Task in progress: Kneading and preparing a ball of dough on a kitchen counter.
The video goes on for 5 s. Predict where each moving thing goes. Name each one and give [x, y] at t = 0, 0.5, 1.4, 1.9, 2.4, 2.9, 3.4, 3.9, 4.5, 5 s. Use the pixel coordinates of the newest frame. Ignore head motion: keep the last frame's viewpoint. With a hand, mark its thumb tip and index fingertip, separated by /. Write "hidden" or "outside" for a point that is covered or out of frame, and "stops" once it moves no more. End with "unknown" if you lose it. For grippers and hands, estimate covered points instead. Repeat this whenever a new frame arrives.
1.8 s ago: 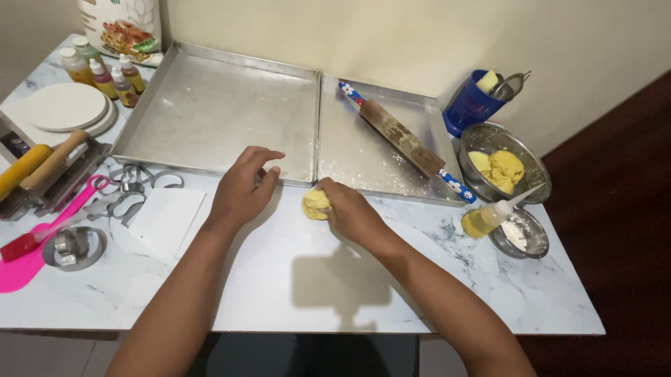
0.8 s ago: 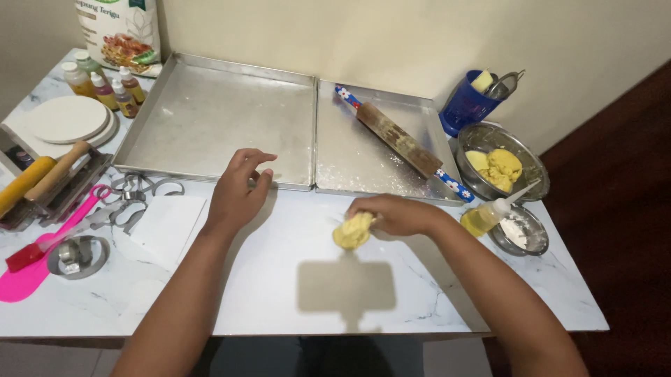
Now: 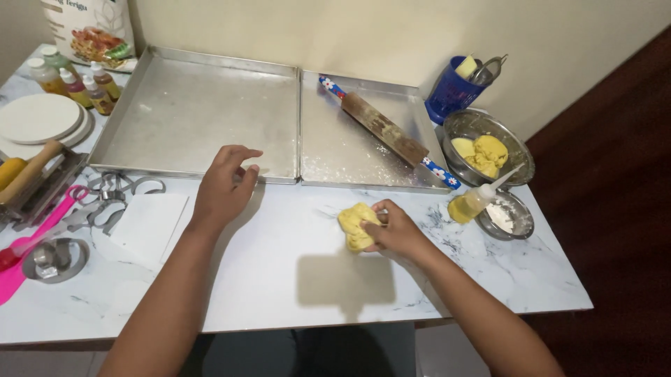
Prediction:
yellow dough ball: [359, 226] [383, 207] [331, 228] [332, 228] [325, 225] [323, 222] [322, 222] [328, 225] [329, 230] [342, 214]
right hand: [363, 224]/[369, 214] [388, 203]/[394, 193] [344, 235]/[332, 217] [341, 242]/[315, 206] [336, 238]/[322, 211] [331, 228]/[316, 192] [332, 227]/[320, 211] [336, 224]/[325, 210] [306, 222]/[309, 222] [340, 223]/[328, 201]

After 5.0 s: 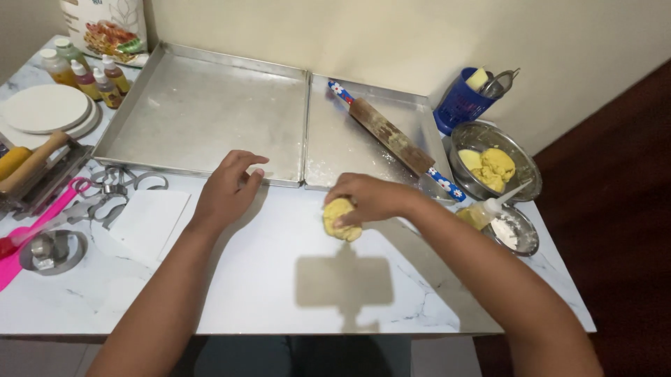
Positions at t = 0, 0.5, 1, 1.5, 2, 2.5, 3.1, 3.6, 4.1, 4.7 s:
yellow dough ball: [342, 219] [380, 230] [336, 229] [323, 223] [328, 228] [329, 233] stops
right hand: [340, 228]/[328, 206] [389, 240]/[371, 218] [343, 234]/[328, 217] [341, 226]/[328, 215] [347, 218]/[334, 214] [343, 242]/[312, 224] [340, 239]/[334, 224] [336, 235]/[341, 221] [347, 225]/[334, 212] [342, 240]/[320, 220]

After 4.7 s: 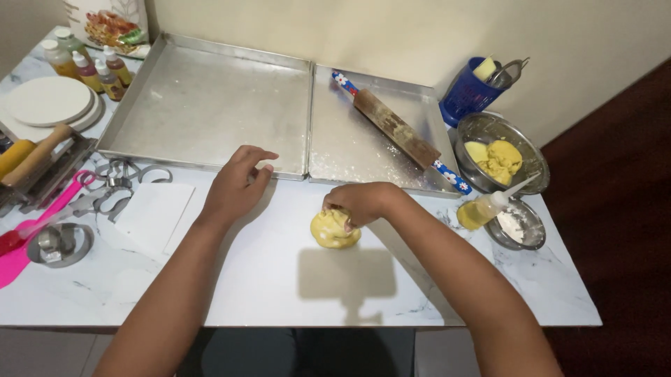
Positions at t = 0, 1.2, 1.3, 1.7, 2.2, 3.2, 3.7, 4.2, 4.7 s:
yellow dough ball: [334, 228] [328, 226] [330, 227] [332, 226] [330, 227] [333, 208] [331, 206] [323, 214] [335, 214]
right hand: [349, 233]/[327, 213] [346, 224]/[341, 208] [344, 232]/[343, 210] [342, 240]/[351, 224] [340, 237]/[353, 218] [335, 217]/[318, 195] [333, 218]/[323, 196] [341, 222]/[325, 216] [346, 215]/[330, 197]

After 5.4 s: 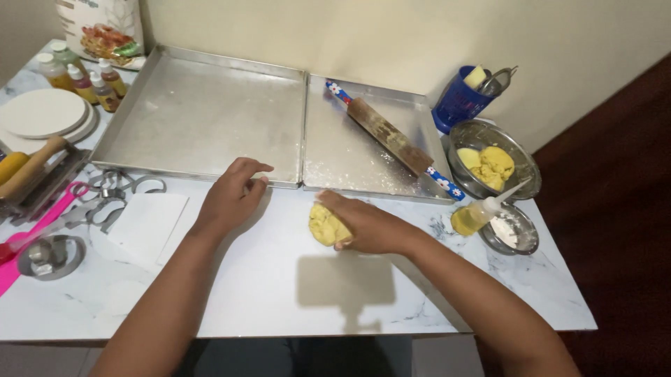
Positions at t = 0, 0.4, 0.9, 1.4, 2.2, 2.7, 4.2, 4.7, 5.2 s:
left hand: [264, 180]/[270, 170] [265, 188]/[272, 176] [283, 187]/[285, 178] [275, 188]/[274, 179] [279, 187]/[280, 179] [280, 185]/[283, 177] [282, 185]/[287, 174] [279, 185]/[284, 174] [274, 182]/[280, 171]
right hand: [338, 250]/[317, 201] [425, 255]/[412, 230] [527, 230]/[514, 218] [504, 233]/[498, 217] [502, 225]/[499, 218] [510, 221]/[501, 211] [416, 195]/[413, 188] [356, 208]/[337, 186] [345, 219]/[336, 206]

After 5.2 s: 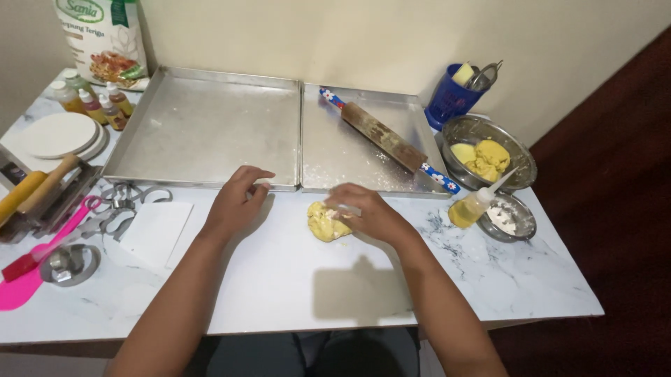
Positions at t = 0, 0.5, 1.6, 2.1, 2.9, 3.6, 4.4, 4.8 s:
yellow dough ball: [328, 221] [328, 221] [342, 203] [324, 213] [334, 227] [328, 226] [311, 219] [308, 219]
right hand: [335, 217]/[326, 206] [335, 212]/[328, 196] [341, 206]/[340, 185] [323, 220]/[322, 194] [337, 241]/[329, 203] [333, 240]/[315, 206] [315, 224]/[314, 199] [316, 217]/[315, 198]

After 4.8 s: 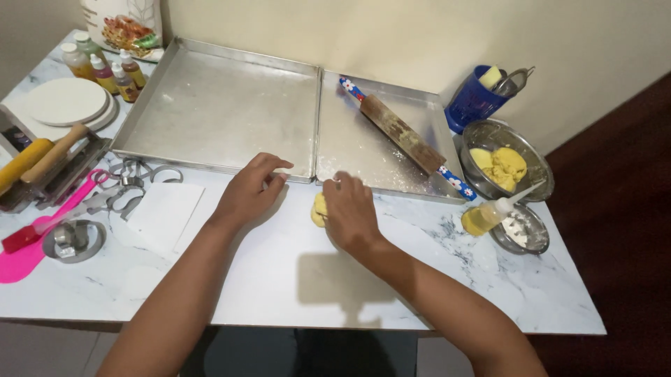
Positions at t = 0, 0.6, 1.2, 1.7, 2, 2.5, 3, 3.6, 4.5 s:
yellow dough ball: [320, 209] [352, 236] [335, 216] [346, 234] [345, 234] [334, 224] [336, 221] [331, 227] [424, 205]
right hand: [329, 209]/[330, 189] [372, 250]/[349, 212] [349, 221]/[348, 212] [355, 241]/[350, 207] [353, 246]/[345, 217] [345, 223]/[342, 212] [355, 223]/[345, 208] [345, 235]/[307, 212] [429, 212]/[442, 191]

